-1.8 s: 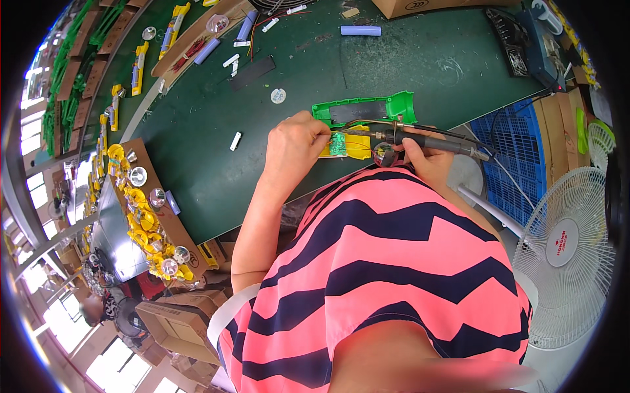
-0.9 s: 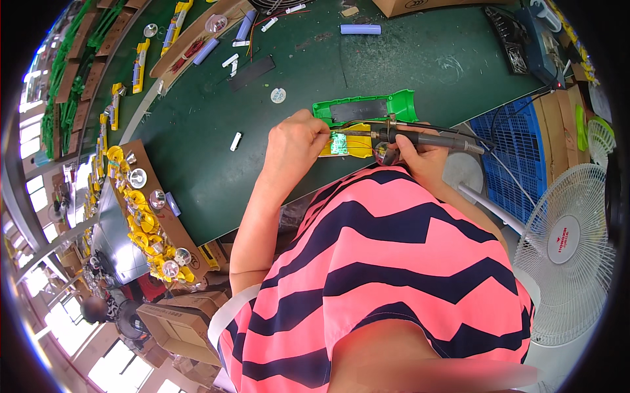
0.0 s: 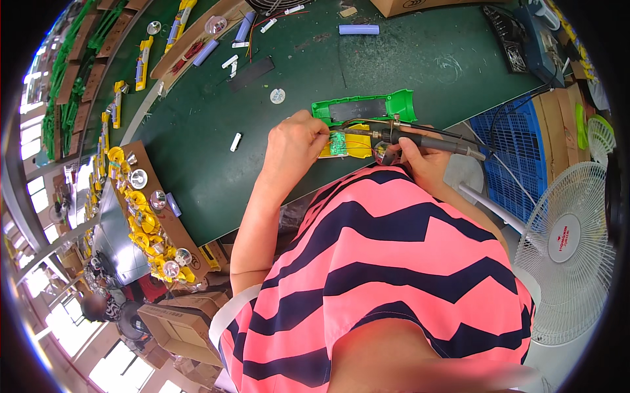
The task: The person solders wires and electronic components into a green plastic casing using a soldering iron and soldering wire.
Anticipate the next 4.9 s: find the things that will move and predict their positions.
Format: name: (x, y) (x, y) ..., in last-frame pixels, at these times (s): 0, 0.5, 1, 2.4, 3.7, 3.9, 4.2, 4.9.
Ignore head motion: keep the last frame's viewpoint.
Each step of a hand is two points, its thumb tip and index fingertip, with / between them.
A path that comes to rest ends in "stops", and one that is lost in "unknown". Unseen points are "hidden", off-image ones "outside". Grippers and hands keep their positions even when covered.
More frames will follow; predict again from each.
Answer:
soldering iron: (415, 139) (413, 139) (414, 139) (423, 104) (412, 91) stops
green plastic casing: (363, 108) (363, 108) (363, 108) (359, 108) (336, 114) stops
left hand: (323, 135)/(323, 133) (323, 137)/(323, 132) (322, 136)/(322, 132) (346, 128)/(348, 121) (332, 115)/(335, 114) stops
right hand: (401, 142)/(400, 129) (399, 142)/(398, 128) (401, 142)/(399, 130) (402, 123)/(408, 89) (395, 101)/(392, 92) stops

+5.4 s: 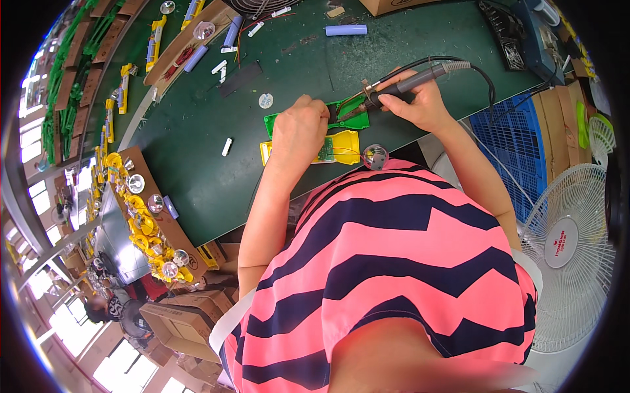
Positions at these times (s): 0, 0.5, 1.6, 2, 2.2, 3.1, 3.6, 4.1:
soldering iron: (400, 87) (409, 90) (373, 129) (365, 133) (363, 133) (394, 121) (415, 139) (408, 138)
green plastic casing: (326, 116) (326, 115) (329, 113) (329, 115) (327, 115) (318, 95) stops
yellow casing with circuit board: (326, 149) (326, 149) (326, 149) (326, 149) (326, 149) (326, 120) stops
left hand: (322, 118)/(324, 115) (322, 116)/(324, 114) (321, 116)/(323, 113) (322, 118)/(323, 112) (323, 121)/(320, 114) (336, 131)/(333, 128) (326, 132)/(322, 131) (326, 131)/(322, 131)
right hand: (382, 103)/(379, 91) (391, 99)/(391, 91) (354, 165)/(358, 108) (356, 166)/(355, 116) (355, 167)/(353, 116) (377, 140)/(379, 116) (397, 141)/(400, 129) (391, 140)/(394, 128)

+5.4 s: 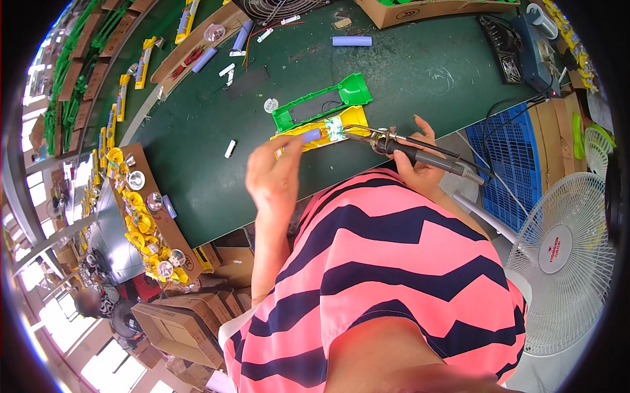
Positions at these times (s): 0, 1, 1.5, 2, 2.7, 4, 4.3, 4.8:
soldering iron: (409, 151) (409, 147) (416, 143) (444, 133) (478, 106) (453, 4) outside (483, 20)
green plastic casing: (322, 102) (322, 102) (322, 102) (326, 98) (313, 96) hidden outside hidden
yellow casing with circuit board: (322, 133) (326, 128) (326, 128) (330, 129) (331, 114) outside outside hidden
yellow casing with circuit board: hidden hidden hidden hidden hidden outside (283, 27) (323, 151)
left hand: (295, 149)/(295, 140) (324, 152)/(329, 140) (326, 149)/(330, 140) (307, 131)/(310, 117) (303, 140)/(278, 122) outside (242, 76)/(246, 26) (330, 163)/(324, 131)
right hand: (392, 154)/(396, 140) (393, 150)/(395, 137) (398, 145)/(403, 131) (430, 132)/(435, 117) (473, 104)/(476, 96) (429, 10)/outside (370, 1)/outside (444, 25)/outside

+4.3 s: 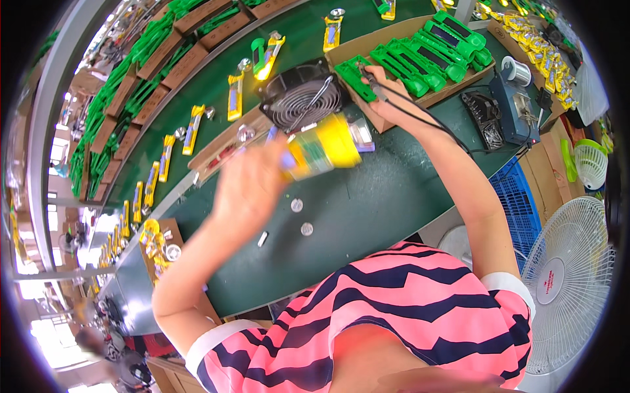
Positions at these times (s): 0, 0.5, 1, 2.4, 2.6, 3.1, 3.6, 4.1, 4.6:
soldering iron: (380, 91) (458, 107) (413, 213) (388, 204) (391, 203) (410, 204) (414, 209) (412, 209) (402, 212)
yellow casing with circuit board: (310, 152) (342, 241) (339, 248) stops
green plastic casing: (356, 79) (396, 102) (365, 206) (353, 219) (354, 220) (359, 220) (359, 221) (358, 220) (337, 218)
left hand: (275, 180)/(279, 142) (345, 248)/(340, 223) (350, 223)/(352, 215) (324, 227)/(327, 225) (325, 227)/(328, 224) (325, 228)/(328, 224) (324, 227)/(326, 225) (356, 247)/(362, 239) (347, 223)/(347, 221)
right hand: (370, 99)/(367, 71) (428, 121)/(427, 93) (404, 216)/(400, 200) (376, 210)/(375, 206) (381, 208)/(379, 204) (402, 210)/(400, 198) (399, 227)/(398, 207) (399, 227)/(400, 200) (388, 223)/(385, 208)

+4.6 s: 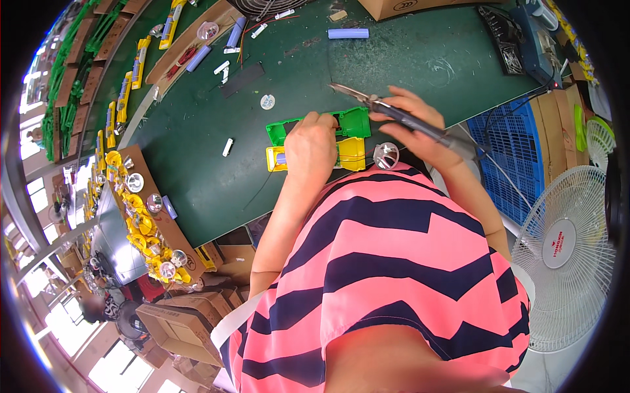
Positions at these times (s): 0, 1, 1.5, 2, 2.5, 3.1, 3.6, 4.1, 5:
soldering iron: (404, 118) (406, 102) (380, 135) (376, 126) (406, 137) (420, 146) (416, 149) (432, 127) (492, 104)
yellow casing with circuit board: (317, 156) (317, 156) (317, 156) (325, 144) (323, 134) (326, 129) (326, 132) (333, 128) (314, 71)
green plastic casing: (320, 123) (323, 124) (326, 123) (317, 113) (320, 102) (320, 102) (320, 102) (313, 102) (304, 56)
left hand: (332, 128)/(333, 126) (328, 126)/(330, 126) (328, 125)/(329, 125) (295, 158)/(282, 171) (319, 150)/(321, 139) (329, 151)/(337, 140) (328, 154)/(335, 143) (314, 144)/(309, 135) (276, 97)/(245, 84)
right hand: (384, 130)/(382, 111) (388, 113)/(389, 105) (359, 173)/(365, 117) (366, 153)/(361, 109) (386, 146)/(392, 123) (401, 145)/(406, 134) (397, 151)/(401, 140) (407, 137)/(416, 127) (478, 98)/(487, 90)

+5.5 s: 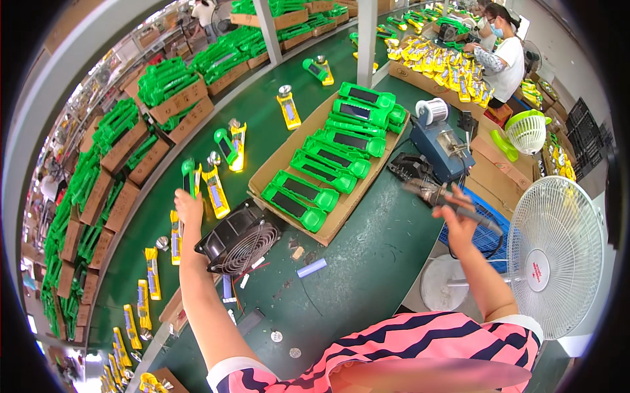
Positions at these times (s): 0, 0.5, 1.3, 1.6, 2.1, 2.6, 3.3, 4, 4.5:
soldering iron: (455, 204) (383, 80) (369, 109) (357, 131) (384, 128) (376, 302) (370, 318) (359, 304) (357, 306)
yellow casing with circuit board: (176, 237) (176, 237) (180, 220) (150, 220) (325, 367) (327, 378) stops
green plastic casing: (358, 112) (358, 112) (346, 124) (333, 145) (341, 139) (344, 320) (331, 342) (332, 337) (331, 337)
left hand: (200, 192)/(184, 192) (225, 178)/(205, 175) (190, 235)/(175, 228) (163, 236)/(146, 226) (316, 368)/(311, 353) (355, 333)/(352, 331) (305, 343)/(306, 341) stops
right hand: (443, 210)/(447, 197) (378, 101)/(376, 69) (367, 134)/(361, 96) (350, 158)/(345, 117) (363, 139)/(360, 122) (374, 304)/(364, 295) (365, 324)/(353, 319) (352, 311)/(349, 307) (349, 314)/(345, 310)

